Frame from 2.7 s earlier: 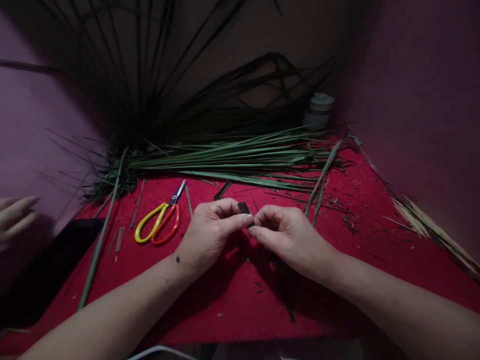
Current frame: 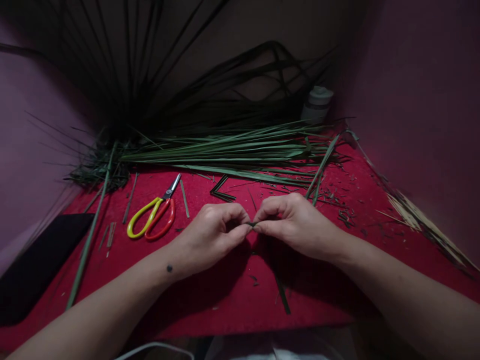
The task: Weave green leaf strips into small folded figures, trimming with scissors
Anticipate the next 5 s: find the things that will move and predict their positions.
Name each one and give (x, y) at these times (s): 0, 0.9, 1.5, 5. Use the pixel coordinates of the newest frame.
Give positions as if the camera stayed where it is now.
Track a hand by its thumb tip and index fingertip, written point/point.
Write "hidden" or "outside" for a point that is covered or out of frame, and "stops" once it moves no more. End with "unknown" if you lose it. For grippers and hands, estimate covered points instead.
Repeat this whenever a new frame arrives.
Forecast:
short folded green leaf piece: (252, 224) (252, 219) (262, 223) (265, 202)
left hand: (249, 226)/(248, 234) (252, 215)/(248, 224) (250, 205)/(245, 221) unknown
right hand: (256, 227)/(253, 232) (255, 223)/(256, 227) (255, 218)/(260, 218) (265, 193)/(270, 192)

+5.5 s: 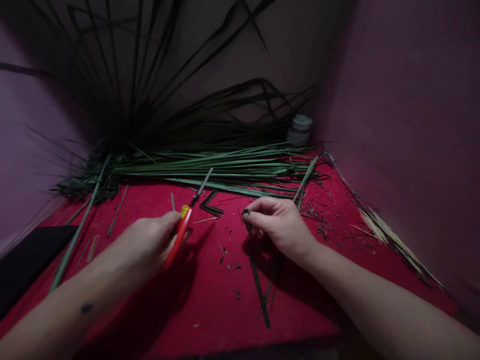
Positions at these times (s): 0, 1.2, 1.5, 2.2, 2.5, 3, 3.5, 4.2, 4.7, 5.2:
scissors with yellow and red handles: (184, 222) (147, 229) stops
short folded green leaf piece: (247, 220) (234, 225) (238, 222) (236, 222) (236, 225) (233, 223) (234, 225) (235, 224) (234, 223) (237, 227)
left hand: (188, 234)/(182, 243) (232, 213)/(229, 222) (236, 210)/(231, 220) (236, 212)/(229, 222) (236, 213)/(229, 222) (234, 215)/(228, 224) (234, 213)/(226, 221) (231, 212)/(226, 220) (230, 210)/(225, 221) (231, 211)/(226, 225)
right hand: (245, 215)/(247, 218) (236, 232)/(241, 238) (237, 227)/(245, 239) (236, 228)/(243, 238) (233, 230)/(244, 238) (232, 228)/(239, 238) (233, 233)/(247, 240) (236, 233)/(244, 240) (235, 232)/(243, 239) (236, 218)/(235, 230)

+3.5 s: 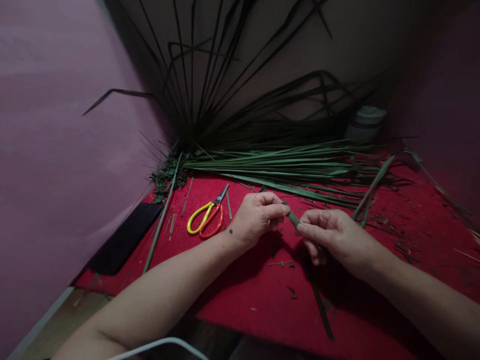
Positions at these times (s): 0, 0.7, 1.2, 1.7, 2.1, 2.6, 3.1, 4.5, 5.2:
short folded green leaf piece: (293, 219) (295, 219) (294, 217) (297, 222) (298, 217) (297, 205) (300, 203) (295, 205) (297, 210)
left hand: (293, 208)/(284, 214) (290, 206)/(285, 213) (289, 204)/(284, 214) (289, 206)/(284, 218) (294, 209)/(288, 219) (287, 203)/(283, 210) (293, 206)/(291, 212) (293, 212)/(294, 196) (291, 213)/(292, 215)
right hand: (293, 227)/(307, 237) (297, 228)/(304, 236) (296, 226)/(304, 235) (299, 212)/(294, 224) (297, 224)/(299, 224) (306, 213)/(303, 204) (312, 199)/(309, 196) (306, 210)/(299, 209) (307, 207)/(302, 206)

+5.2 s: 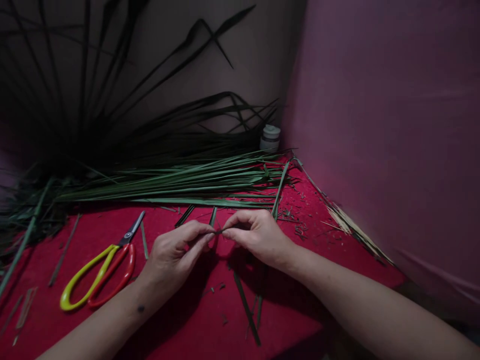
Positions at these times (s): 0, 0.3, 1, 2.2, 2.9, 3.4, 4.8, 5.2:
short folded green leaf piece: (218, 232) (225, 229) (221, 224) (225, 235) (222, 226) (212, 220) (218, 216) (217, 219)
woven leaf figure with long trailing strips: (311, 180) (296, 157) (300, 196) (204, 294) (207, 278) (190, 282) (181, 272) (184, 271)
left hand: (213, 237)/(216, 238) (213, 237)/(216, 239) (211, 231)/(214, 235) (213, 243)/(214, 254) (211, 237)/(206, 213) (204, 231)/(199, 208) (206, 229)/(202, 238) (208, 232)/(204, 240)
right hand: (227, 227)/(223, 226) (293, 165)/(291, 161) (325, 155)/(322, 152) (216, 251)/(222, 244) (210, 242)/(211, 241) (197, 241)/(204, 237) (206, 223)/(210, 231) (205, 229)/(209, 232)

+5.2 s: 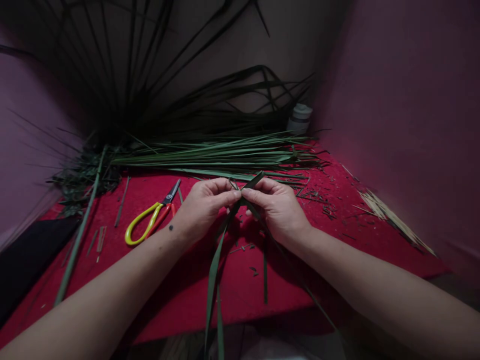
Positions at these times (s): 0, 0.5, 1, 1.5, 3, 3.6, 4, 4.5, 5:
short folded green leaf piece: (253, 182) (255, 186) (254, 189) (260, 186) (260, 187) (257, 189) (257, 192) (248, 205) (257, 195)
woven leaf figure with long trailing strips: (228, 218) (231, 220) (229, 220) (236, 213) (238, 207) (238, 206) (240, 215) (237, 228) (244, 218)
left hand: (243, 194)/(239, 201) (246, 194)/(244, 196) (245, 198)/(244, 201) (240, 191)/(238, 186) (251, 194)/(244, 193) (251, 196)/(245, 194) (239, 184)/(234, 185) (190, 150)/(177, 141) (171, 159)/(163, 147)
right hand: (243, 189)/(245, 193) (242, 191)/(242, 194) (240, 196)/(241, 197) (244, 194)/(248, 191) (247, 196)/(247, 194) (241, 203)/(243, 199) (240, 211)/(246, 207) (236, 228)/(242, 222) (244, 215)/(248, 211)

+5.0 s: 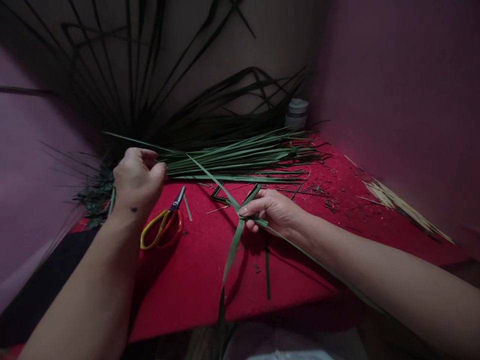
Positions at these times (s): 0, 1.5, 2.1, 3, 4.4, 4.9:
short folded green leaf piece: (252, 195) (259, 183) (255, 190) (253, 196) (272, 171) (261, 180)
woven leaf figure with long trailing strips: (241, 218) (242, 201) (240, 204) (239, 202) (253, 185) (243, 196)
left hand: (171, 168)/(163, 158) (231, 191)/(232, 187) (243, 194)/(238, 201) (236, 199)/(237, 200) (232, 201)/(229, 211) (241, 194)/(243, 192)
right hand: (241, 215)/(245, 211) (244, 199)/(246, 192) (241, 202)/(249, 201) (244, 195)/(248, 204) (257, 180)/(263, 177) (248, 192)/(250, 188)

